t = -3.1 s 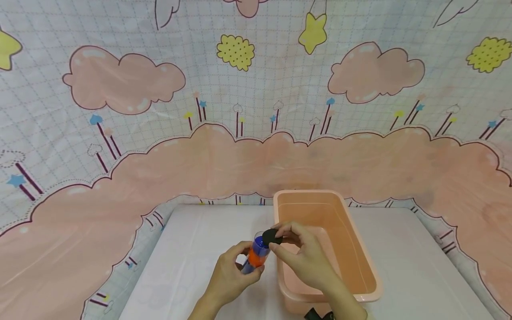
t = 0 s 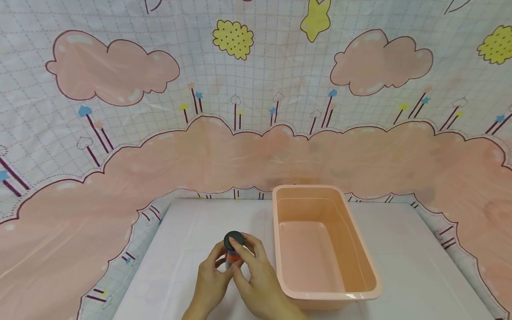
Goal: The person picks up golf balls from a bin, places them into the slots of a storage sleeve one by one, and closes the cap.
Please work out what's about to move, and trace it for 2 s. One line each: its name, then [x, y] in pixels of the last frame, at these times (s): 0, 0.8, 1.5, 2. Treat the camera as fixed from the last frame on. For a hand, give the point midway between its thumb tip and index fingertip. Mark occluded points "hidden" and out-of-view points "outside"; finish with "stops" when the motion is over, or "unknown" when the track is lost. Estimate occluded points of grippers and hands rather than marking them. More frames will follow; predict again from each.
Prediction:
right hand: [226, 252] [237, 260] [240, 260] unknown

